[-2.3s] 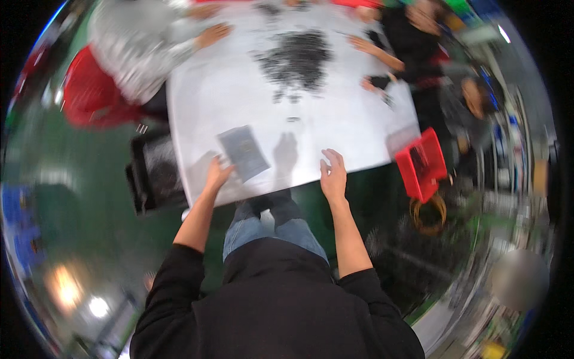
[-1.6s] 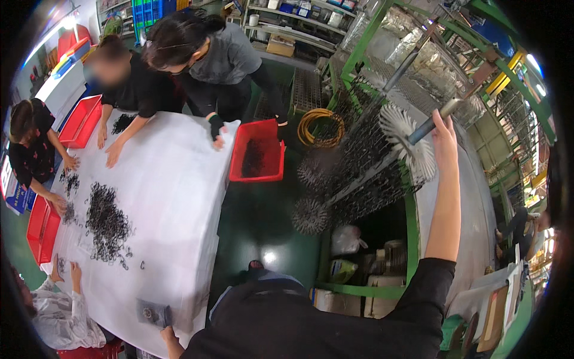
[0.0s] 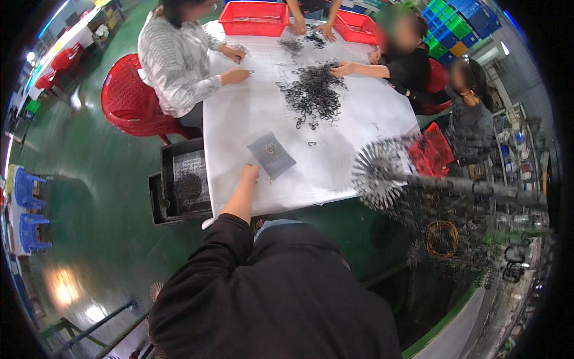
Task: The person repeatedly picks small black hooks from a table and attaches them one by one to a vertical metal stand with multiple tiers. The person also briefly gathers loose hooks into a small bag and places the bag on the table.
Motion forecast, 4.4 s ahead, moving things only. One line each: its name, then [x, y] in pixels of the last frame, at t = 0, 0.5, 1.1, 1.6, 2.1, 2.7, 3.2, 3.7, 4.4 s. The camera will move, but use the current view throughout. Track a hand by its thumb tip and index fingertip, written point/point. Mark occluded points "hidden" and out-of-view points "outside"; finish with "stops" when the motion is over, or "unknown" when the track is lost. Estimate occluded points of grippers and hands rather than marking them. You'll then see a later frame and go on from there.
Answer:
small gray plastic bag: [271, 155] [189, 174] hidden hidden hidden hidden hidden hidden hidden
metal hook stand with spoked discs: hidden hidden [422, 60] [468, 50] [469, 33] [476, 34] [499, 50] [499, 54] [497, 55]
bunch of black hook chains: hidden hidden hidden hidden [443, 3] [453, 26] [459, 23] [455, 30] [461, 33]
left hand: [257, 168]/[253, 165] [196, 178]/[191, 175] unknown

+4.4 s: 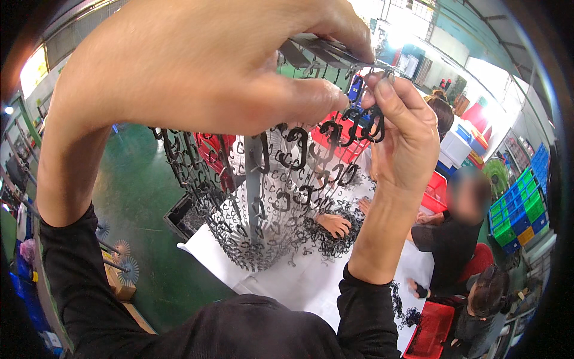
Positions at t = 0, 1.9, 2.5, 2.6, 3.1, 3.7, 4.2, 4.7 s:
metal hook stand with spoked discs: [254, 166] [245, 165] [234, 146] [236, 149] [245, 156] [246, 156] [247, 151] [246, 157]
bunch of black hook chains: [348, 166] [382, 189] hidden hidden hidden hidden hidden hidden
bunch of black hook chains: hidden hidden [312, 132] [320, 139] [336, 163] [354, 162] [327, 150] [358, 166]
left hand: [307, 98]/[328, 40] [271, 77]/[313, 20] [273, 94]/[322, 37] [281, 96]/[330, 42] [305, 97]/[344, 38] [301, 91]/[344, 45] [289, 101]/[353, 43] [354, 97]/[366, 44]
right hand: [393, 89]/[378, 76] [417, 150]/[418, 139] [323, 62]/[311, 60] [332, 63]/[321, 60] [353, 97]/[340, 92] [382, 85]/[369, 79] [353, 72]/[337, 67] [389, 88]/[378, 82]

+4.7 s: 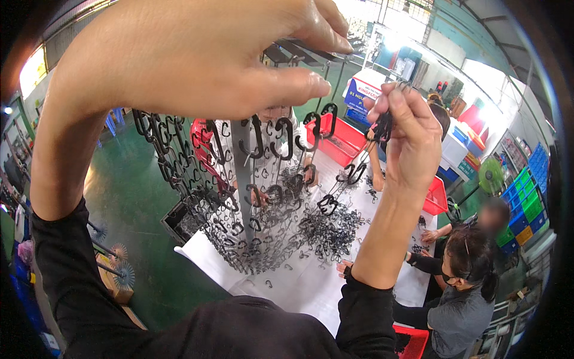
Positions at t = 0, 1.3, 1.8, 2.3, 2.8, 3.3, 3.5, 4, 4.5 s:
metal hook stand with spoked discs: [242, 160] hidden [254, 167] [245, 154] [247, 157] [244, 151] [243, 146] [242, 150] [245, 152]
bunch of black hook chains: [355, 169] [349, 192] [363, 205] hidden hidden hidden hidden hidden hidden
bunch of black hook chains: hidden hidden hidden [321, 140] [332, 147] [319, 153] [320, 147] [332, 166] [327, 158]
right hand: [386, 91]/[375, 84] [394, 116]/[378, 107] [406, 138]/[404, 131] [343, 77]/[326, 71] [362, 76]/[350, 70] [347, 85]/[333, 79] [341, 70]/[327, 66] [356, 103]/[340, 100] [357, 72]/[341, 65]

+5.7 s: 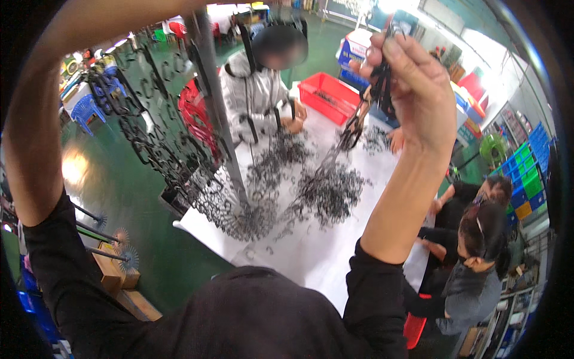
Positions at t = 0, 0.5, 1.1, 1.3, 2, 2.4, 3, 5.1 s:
metal hook stand with spoked discs: [218, 117] [218, 115] [194, 92] [194, 100] [184, 96] [194, 91] [195, 93] [217, 119]
bunch of black hook chains: [350, 135] [361, 168] hidden hidden hidden hidden hidden hidden
bunch of black hook chains: hidden hidden [304, 77] [339, 103] [345, 97] [322, 96] [335, 109] [364, 152]
left hand: [267, 14]/outside [247, 10]/outside [247, 22]/outside [250, 20]/outside [263, 20]/outside [245, 8]/outside outside [243, 9]/outside
right hand: [396, 50]/[376, 41] [409, 85]/[403, 80] outside/[294, 1] [366, 6]/[346, 10] outside/[339, 0] outside [340, 18]/[323, 21] [402, 130]/[400, 118]

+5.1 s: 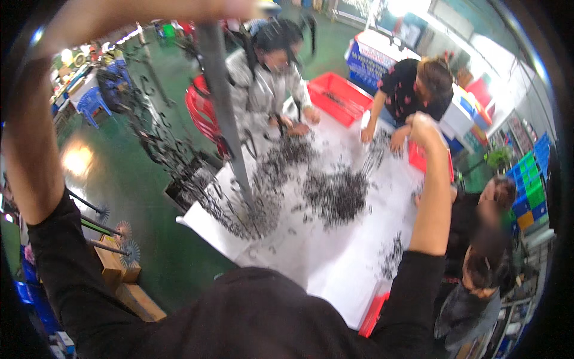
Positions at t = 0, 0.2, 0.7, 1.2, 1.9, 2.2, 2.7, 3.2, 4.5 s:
metal hook stand with spoked discs: [228, 126] [212, 102] [218, 99] [210, 101] [211, 107] [220, 100] [215, 103] [207, 95] [199, 96]
bunch of black hook chains: hidden hidden [335, 97] [344, 107] [354, 128] [325, 111] [345, 129] [349, 115] hidden
left hand: [260, 7]/outside [258, 18]/outside [264, 26]/outside [265, 25]/outside [276, 26]/outside [257, 45]/outside [308, 7]/outside [274, 12]/outside [214, 43]/outside
right hand: [411, 136]/[409, 124] [376, 71]/[365, 60] [352, 4]/[334, 5] [364, 30]/[344, 25] [378, 47]/[357, 46] [352, 12]/[332, 10] [369, 47]/[352, 42] [386, 8]/[369, 3] [306, 0]/[295, 1]

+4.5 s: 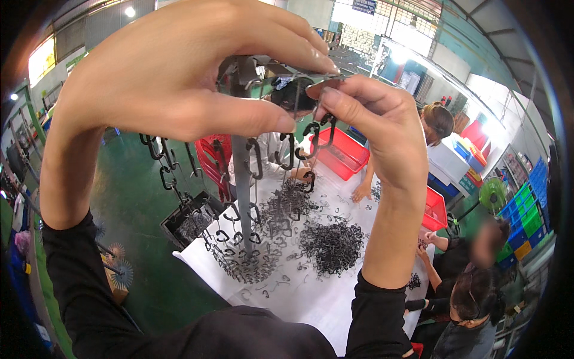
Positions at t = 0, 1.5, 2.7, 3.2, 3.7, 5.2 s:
metal hook stand with spoked discs: [242, 169] [249, 171] [253, 185] hidden hidden [263, 178]
bunch of black hook chains: [318, 157] [337, 179] [341, 189] [357, 206] [359, 226] hidden
left hand: [258, 130]/[318, 64] [302, 128]/[360, 71] [283, 118]/[346, 63] unknown
right hand: [324, 93]/[315, 88] [365, 98]/[349, 95] [371, 102]/[355, 94] [411, 127]/[403, 122] [401, 177]/[402, 164] [373, 108]/[355, 100]

